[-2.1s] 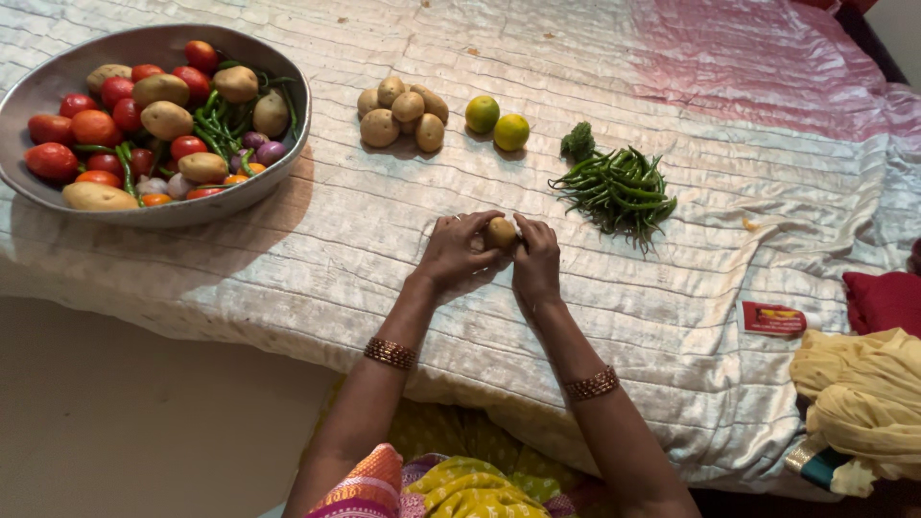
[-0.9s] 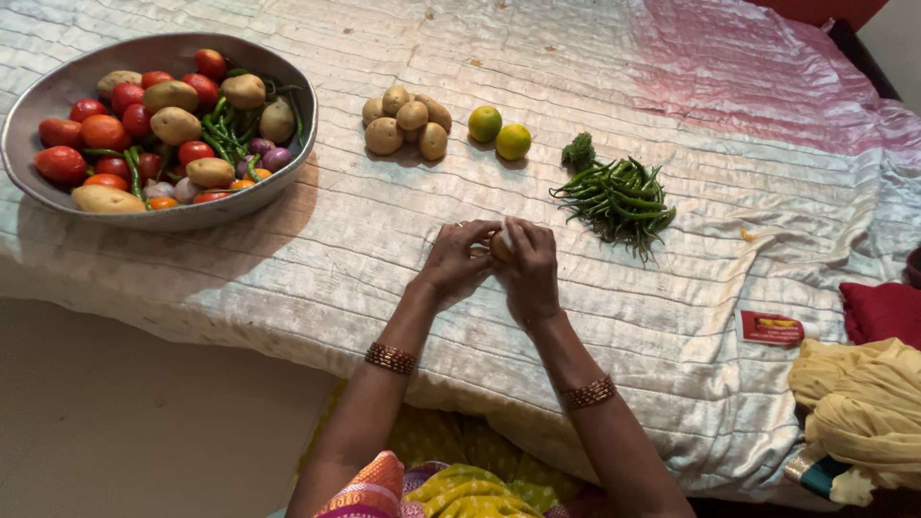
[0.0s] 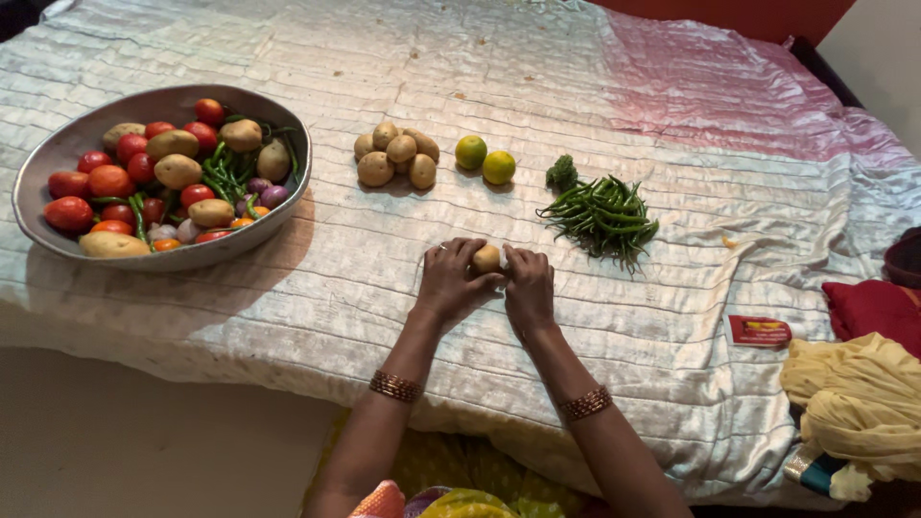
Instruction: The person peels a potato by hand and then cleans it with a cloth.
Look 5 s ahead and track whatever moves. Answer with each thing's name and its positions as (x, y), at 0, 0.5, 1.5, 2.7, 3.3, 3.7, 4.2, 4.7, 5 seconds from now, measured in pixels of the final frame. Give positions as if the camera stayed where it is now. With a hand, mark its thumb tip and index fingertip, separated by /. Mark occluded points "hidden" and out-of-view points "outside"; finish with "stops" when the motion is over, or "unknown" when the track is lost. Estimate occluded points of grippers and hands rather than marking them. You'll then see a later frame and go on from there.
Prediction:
small white wiping cloth: (504, 258) (517, 258) (489, 245) (521, 260) (497, 259) (479, 258) (505, 253) hidden hidden
left hand: (500, 285)/(481, 244) (500, 286)/(491, 233) (491, 269)/(479, 237) (497, 285)/(499, 245) (501, 291)/(495, 253) (491, 273)/(481, 245) (500, 278)/(479, 244) (500, 283)/(487, 251) (500, 283)/(489, 252)
right hand: (511, 272)/(505, 243) (522, 262)/(514, 243) (481, 279)/(479, 257) (521, 264)/(515, 242) (517, 269)/(503, 249) (480, 286)/(478, 257) (509, 265)/(503, 241) (519, 271)/(505, 250) (506, 267)/(502, 246)

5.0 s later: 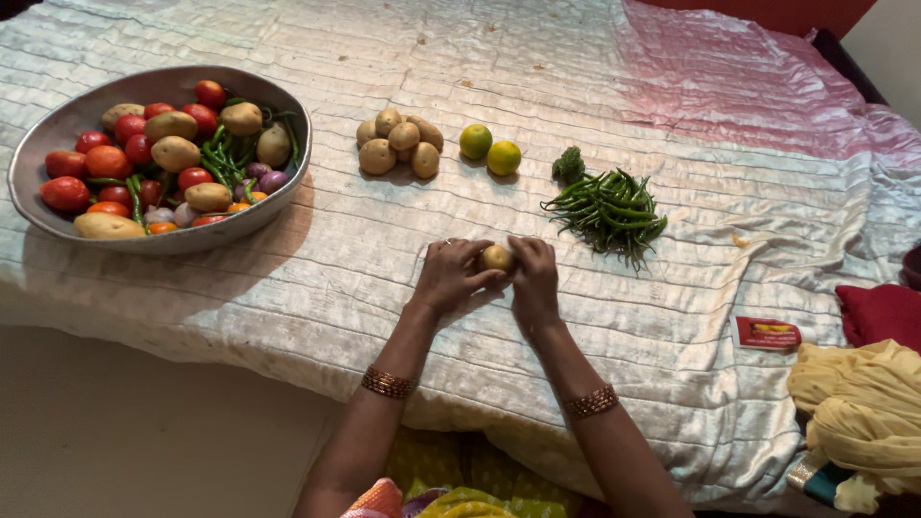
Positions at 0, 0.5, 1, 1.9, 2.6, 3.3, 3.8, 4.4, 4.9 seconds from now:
light brown potato: (497, 259) (496, 260) (499, 263) (504, 268) (507, 270) (511, 273) (513, 276) (500, 274) (498, 269)
small white wiping cloth: hidden hidden (490, 256) (525, 266) (504, 268) (520, 266) (523, 267) (504, 269) (519, 274)
left hand: (503, 278)/(493, 245) (505, 289)/(493, 247) (501, 284)/(494, 255) (507, 294)/(498, 260) (509, 301)/(501, 262) (517, 299)/(509, 255) (516, 300)/(513, 258) (510, 303)/(504, 259) (511, 289)/(498, 253)
right hand: (510, 261)/(507, 239) (522, 265)/(511, 243) (494, 277)/(495, 249) (528, 278)/(526, 254) (506, 292)/(505, 263) (520, 284)/(527, 257) (535, 279)/(533, 262) (505, 287)/(515, 261) (519, 281)/(526, 260)

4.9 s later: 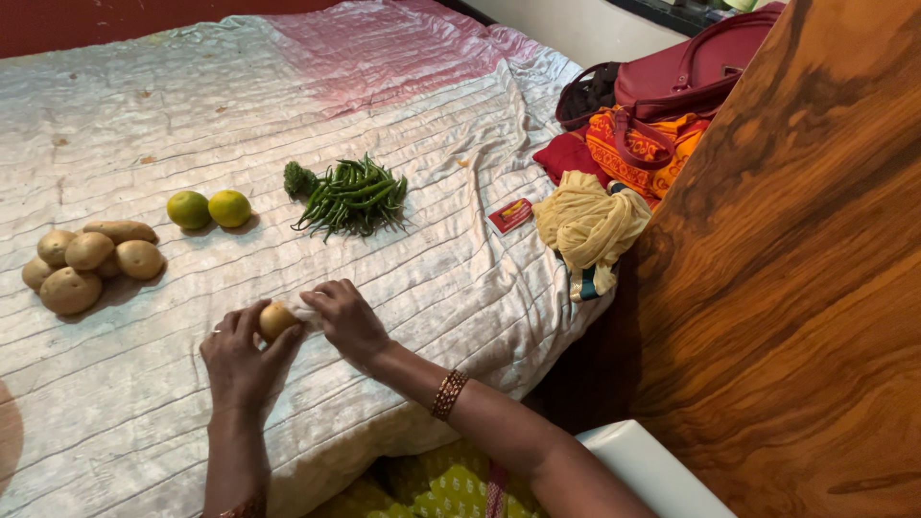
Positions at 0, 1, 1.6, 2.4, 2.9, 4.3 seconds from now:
light brown potato: (278, 321) (290, 325) (289, 323) (277, 322) hidden (231, 342)
small white wiping cloth: (304, 312) (283, 313) (321, 314) (300, 313) hidden (271, 314)
left hand: (302, 331)/(269, 305) (315, 343)/(284, 305) (313, 331)/(280, 294) (296, 332)/(262, 314) (295, 344)/(267, 326) (262, 358)/(217, 327)
right hand: (307, 319)/(302, 295) (297, 341)/(292, 309) (321, 310)/(313, 288) (318, 321)/(301, 302) (271, 343)/(257, 323) (279, 313)/(266, 307)

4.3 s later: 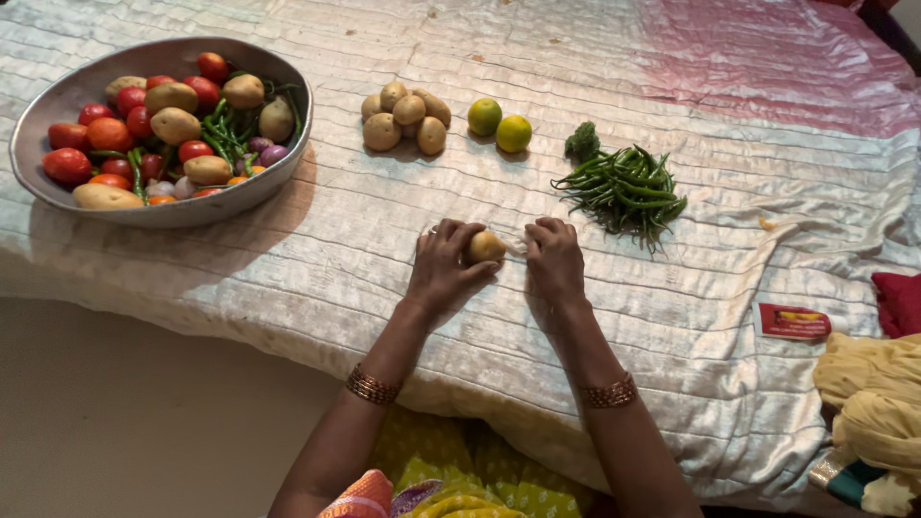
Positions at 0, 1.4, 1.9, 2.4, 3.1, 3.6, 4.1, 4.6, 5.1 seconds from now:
light brown potato: (486, 248) (488, 244) (489, 246) (487, 244) (487, 251) (492, 256) (467, 218) (444, 185) (418, 136)
small white wiping cloth: (521, 243) (507, 242) (494, 233) (487, 233) (502, 238) (509, 242) (483, 255) (507, 248) (512, 251)
left hand: (499, 274)/(484, 230) (496, 263)/(480, 220) (495, 263)/(489, 222) (498, 268)/(482, 224) (501, 268)/(486, 227) (507, 275)/(497, 237) (501, 279)/(481, 218) (461, 196)/(437, 166) (441, 152)/(412, 129)
right hand: (527, 246)/(521, 236) (514, 249)/(508, 235) (499, 256)/(496, 224) (496, 249)/(492, 226) (511, 256)/(502, 231) (518, 258)/(505, 235) (494, 259)/(485, 238) (522, 254)/(504, 236) (531, 254)/(509, 239)

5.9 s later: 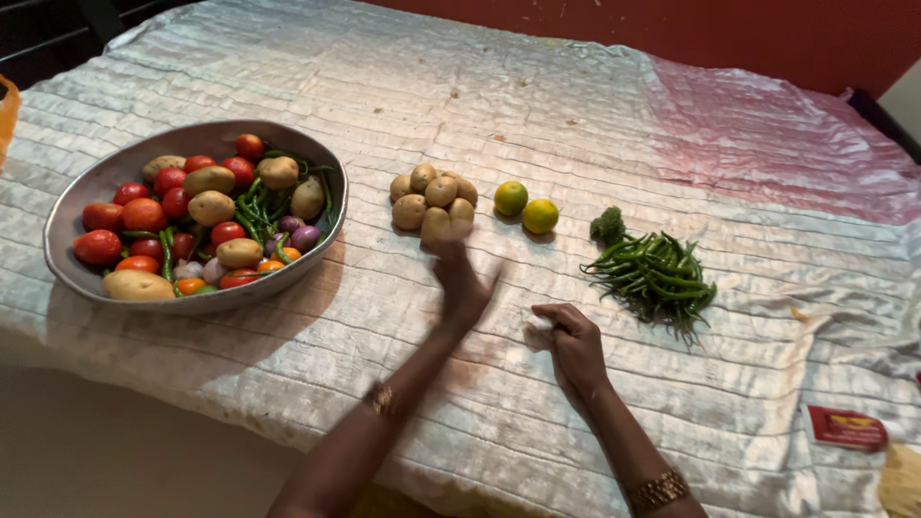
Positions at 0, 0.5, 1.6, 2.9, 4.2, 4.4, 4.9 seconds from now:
small white wiping cloth: (540, 324) (562, 327) hidden hidden outside outside (706, 442)
yellow cloth with teal border: (901, 483) (901, 483) outside (904, 374) (916, 401) (889, 399) (863, 379)
left hand: (510, 262)/(462, 222) (493, 430)/(497, 403) (723, 506)/(737, 504) (769, 386)/(763, 356) (759, 371)/(747, 344) (744, 397)/(748, 340) (691, 372)/(678, 317)
right hand: (551, 337)/(535, 315) (581, 337)/(560, 316) outside (837, 363)/(840, 364) outside/(747, 502) outside/(771, 483) outside

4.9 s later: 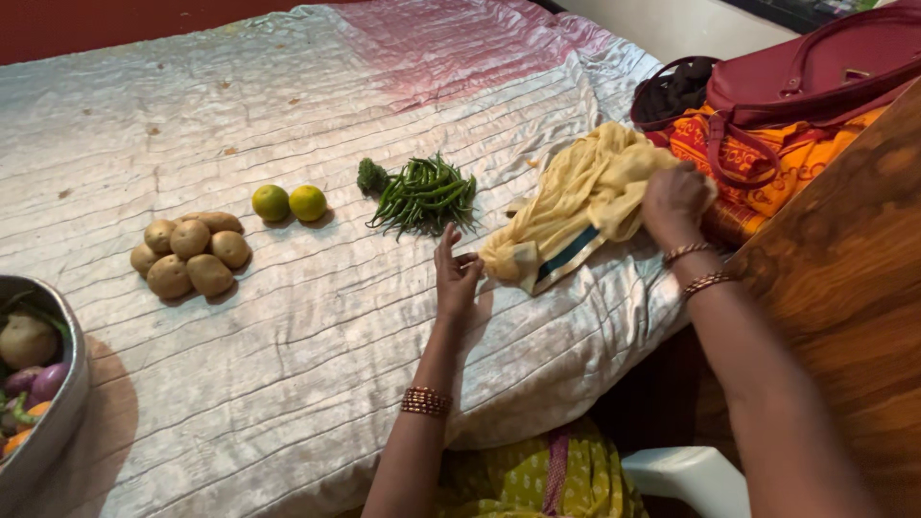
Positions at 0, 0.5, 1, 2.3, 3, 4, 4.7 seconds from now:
small white wiping cloth: (519, 308) (446, 284) (373, 260) (347, 260) (310, 275) (338, 269) (307, 273)
yellow cloth with teal border: (590, 199) (579, 236) stops
light brown potato: hidden outside outside (304, 276) hidden (331, 283) hidden
left hand: (483, 263)/(453, 226) (504, 322)/(503, 298) (462, 490)/(469, 422) (320, 287)/(291, 262) (333, 293)/(303, 250) (344, 301)/(327, 259) (333, 286)/(317, 265)
right hand: (665, 184)/(679, 188) (612, 261)/(592, 251) (382, 248)/(365, 229) (342, 254)/(333, 243) (327, 293)/(310, 278) (351, 271)/(335, 268) (324, 272)/(314, 267)

